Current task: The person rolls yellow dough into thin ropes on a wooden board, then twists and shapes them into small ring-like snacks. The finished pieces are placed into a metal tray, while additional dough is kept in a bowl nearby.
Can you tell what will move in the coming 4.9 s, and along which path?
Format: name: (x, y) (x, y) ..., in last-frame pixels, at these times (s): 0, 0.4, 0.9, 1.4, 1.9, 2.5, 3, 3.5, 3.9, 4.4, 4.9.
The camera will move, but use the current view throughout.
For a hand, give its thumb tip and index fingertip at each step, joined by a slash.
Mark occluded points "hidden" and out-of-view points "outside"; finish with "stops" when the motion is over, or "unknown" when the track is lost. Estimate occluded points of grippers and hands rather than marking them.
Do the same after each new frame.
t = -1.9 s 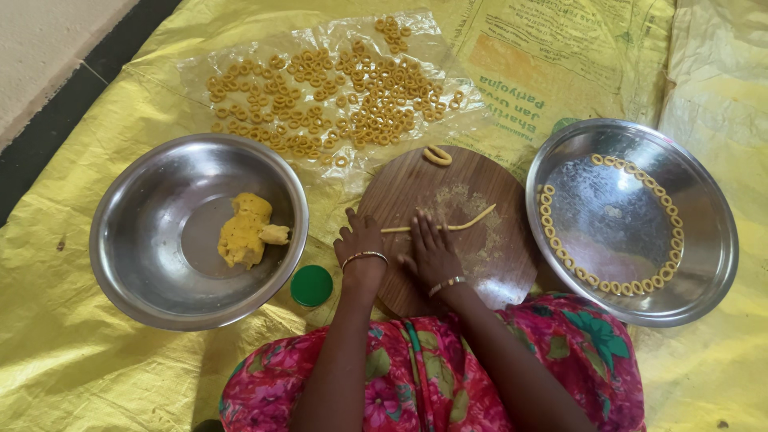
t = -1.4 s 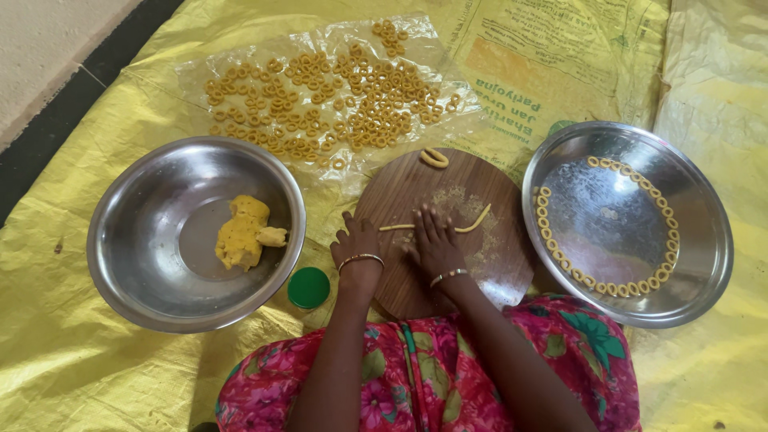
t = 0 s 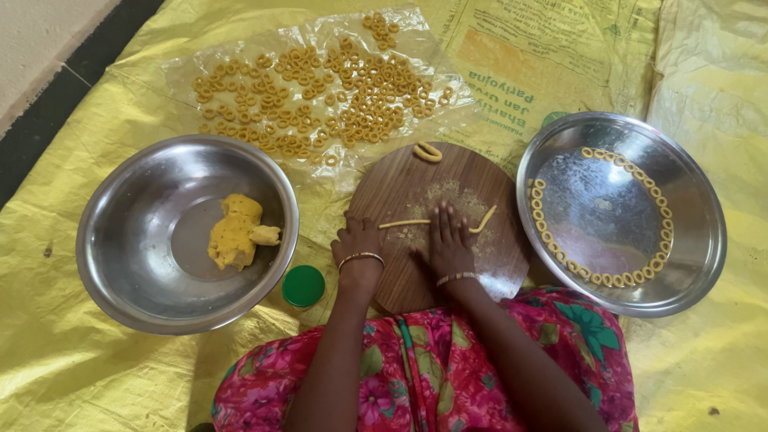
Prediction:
long thin yellow dough rope: (432, 222) (436, 231) (437, 233) (444, 233) (434, 218) (420, 225) (421, 230) (425, 233) (425, 232) (427, 228) (428, 226)
left hand: (382, 231)/(364, 220) (379, 241)/(364, 218) (379, 235)/(376, 213) (391, 234)/(390, 227) (380, 223)/(376, 221) (362, 234)/(363, 231) (365, 236)/(362, 229) (370, 235)/(363, 226) (380, 228)/(368, 219) (369, 225)/(368, 218) (370, 224)/(370, 218)
right hand: (412, 247)/(438, 210) (417, 268)/(440, 230) (435, 261)/(446, 229) (493, 229)/(481, 215) (492, 213)/(493, 204) (404, 258)/(402, 223) (404, 262)/(406, 230) (410, 265)/(414, 232) (407, 264)/(418, 229) (407, 257)/(423, 222) (412, 252)/(428, 218)

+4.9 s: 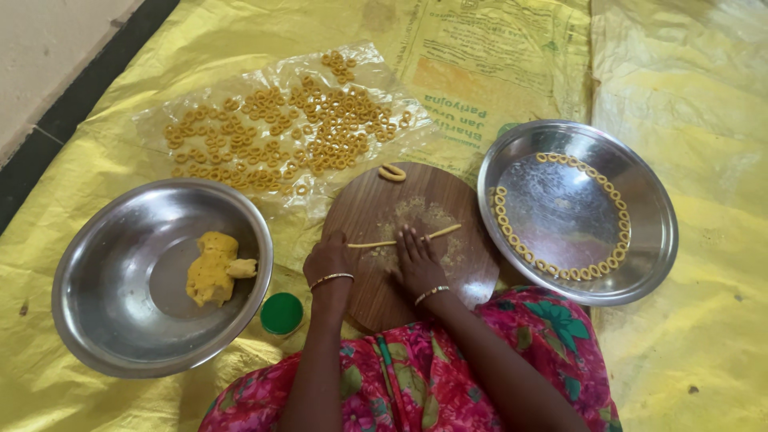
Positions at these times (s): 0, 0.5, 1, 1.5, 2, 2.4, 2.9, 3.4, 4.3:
long thin yellow dough rope: (402, 241) (403, 250) (405, 241) (408, 248) (406, 247) (407, 245) (408, 245) (409, 243) (375, 247)
left hand: (344, 245)/(344, 239) (351, 247)/(347, 241) (355, 247)/(346, 240) (349, 246)/(345, 240) (351, 244)/(346, 237) (349, 238)/(346, 234) (348, 239)/(345, 233) (351, 243)/(345, 234) (309, 244)/(309, 240)
right hand: (390, 268)/(402, 233) (398, 280)/(403, 249) (396, 269)/(406, 235) (403, 281)/(412, 245) (404, 281)/(415, 245) (407, 279)/(416, 242) (409, 279)/(421, 242) (413, 275)/(423, 238) (429, 244)/(427, 236)

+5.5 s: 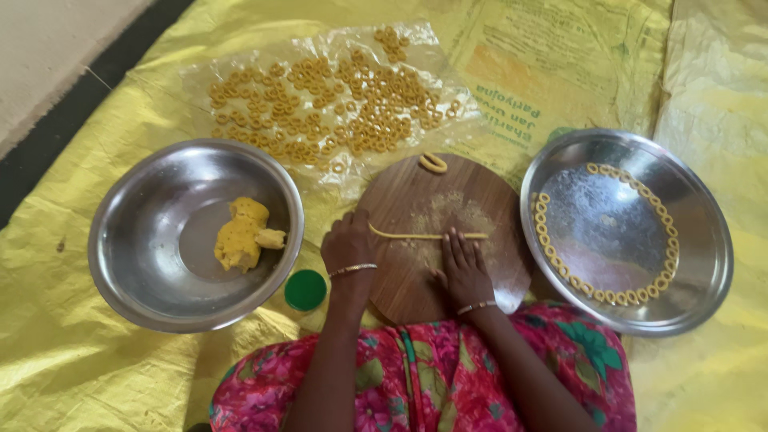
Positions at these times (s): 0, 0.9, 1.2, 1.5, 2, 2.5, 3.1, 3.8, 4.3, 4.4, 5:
long thin yellow dough rope: (418, 236) (424, 234) (423, 229) (427, 234) (431, 235) (432, 233) (432, 229) (437, 231) (403, 239) stops
left hand: (373, 234)/(366, 218) (374, 236)/(370, 223) (378, 237)/(373, 222) (387, 240)/(375, 223) (390, 237)/(377, 219) (384, 234)/(377, 218) (379, 233)/(376, 220) (383, 223)/(377, 211) (331, 226)/(332, 217) (335, 233)/(335, 219) (350, 227)/(348, 211)
right hand: (433, 269)/(447, 235) (440, 264)/(455, 231) (440, 240)/(455, 208) (448, 264)/(458, 230) (454, 269)/(467, 233) (461, 268)/(474, 233) (460, 246)/(479, 211) (492, 235)/(496, 231) (467, 240)/(465, 236) (471, 244)/(464, 232) (440, 268)/(454, 235)

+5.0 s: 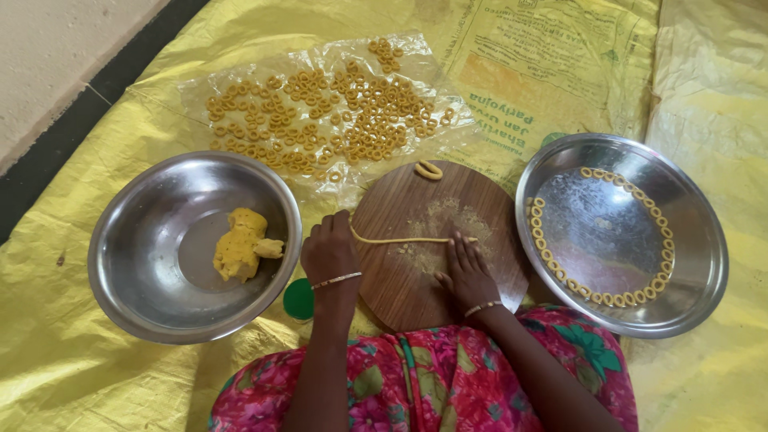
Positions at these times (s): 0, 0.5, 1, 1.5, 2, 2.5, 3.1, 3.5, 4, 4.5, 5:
long thin yellow dough rope: (398, 240) (403, 240) (411, 238) (417, 237) (421, 236) (424, 234) (428, 231) (425, 238) (423, 241) (419, 229) (417, 229)
right hand: (437, 272)/(451, 239) (446, 271)/(459, 239) (453, 271)/(467, 239) (459, 271)/(474, 239) (463, 262)/(480, 233) (471, 252)/(489, 222) (480, 256)/(500, 227) (462, 263)/(477, 231) (442, 275)/(452, 243) (421, 254)/(433, 222) (443, 246)/(459, 215)

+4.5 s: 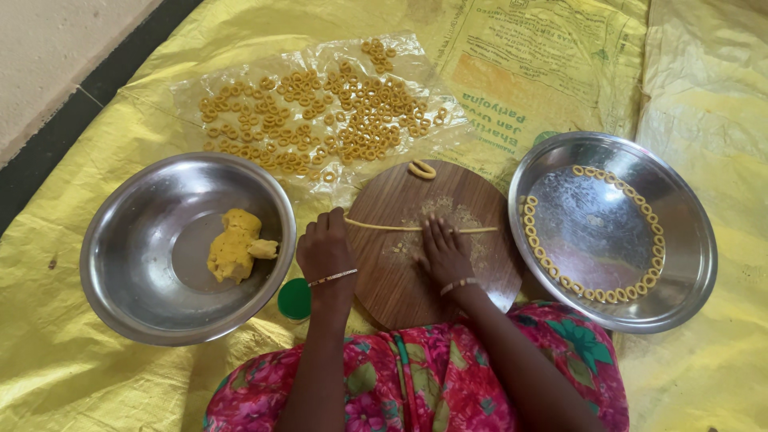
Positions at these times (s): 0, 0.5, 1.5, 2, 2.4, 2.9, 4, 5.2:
long thin yellow dough rope: (412, 228) (410, 228) (415, 233) (429, 229) (445, 222) stops
left hand: (341, 232)/(340, 214) (337, 233)/(337, 215) (337, 227)/(336, 215) (338, 212)/(335, 207) (358, 225)/(345, 208) (414, 260)/(426, 270) (413, 234)/(414, 234) (428, 246)/(430, 241)
right hand: (416, 253)/(427, 221) (438, 245)/(452, 213) (488, 239)/(484, 219) (505, 217)/(510, 213) (532, 235)/(535, 230) (425, 283)/(422, 277) (439, 253)/(438, 244) (437, 252)/(434, 244)

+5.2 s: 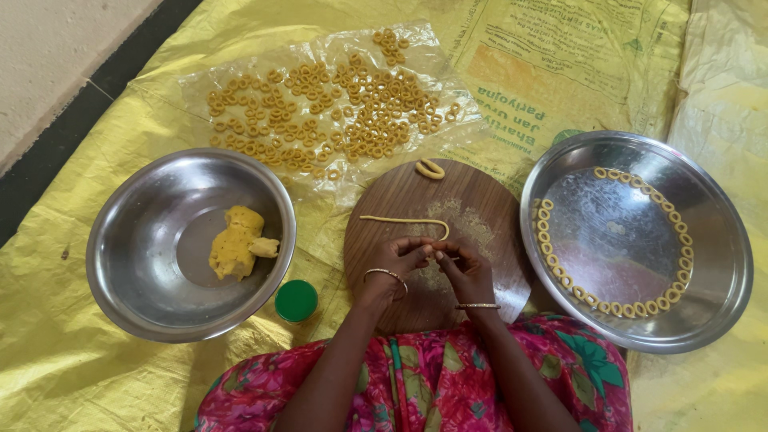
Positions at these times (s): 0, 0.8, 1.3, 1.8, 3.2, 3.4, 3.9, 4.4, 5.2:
small yellow dough ring: hidden hidden (412, 239) (430, 251) (432, 253) (430, 253) (429, 248) (462, 243) (472, 244)
left hand: (429, 248)/(433, 242) (429, 250)/(427, 234) (409, 232)/(409, 229) (422, 241)/(427, 244) (423, 244)/(423, 237) (425, 248)/(421, 237) (420, 243)/(418, 234) (414, 239)/(404, 224) (398, 230)/(397, 226)
right hand: (439, 254)/(437, 245) (434, 257)/(430, 246) (423, 272)/(413, 257) (439, 248)/(437, 242) (439, 249)/(437, 240) (440, 248)/(436, 240) (437, 250)/(432, 249) (469, 247)/(472, 240) (404, 303)/(401, 289)

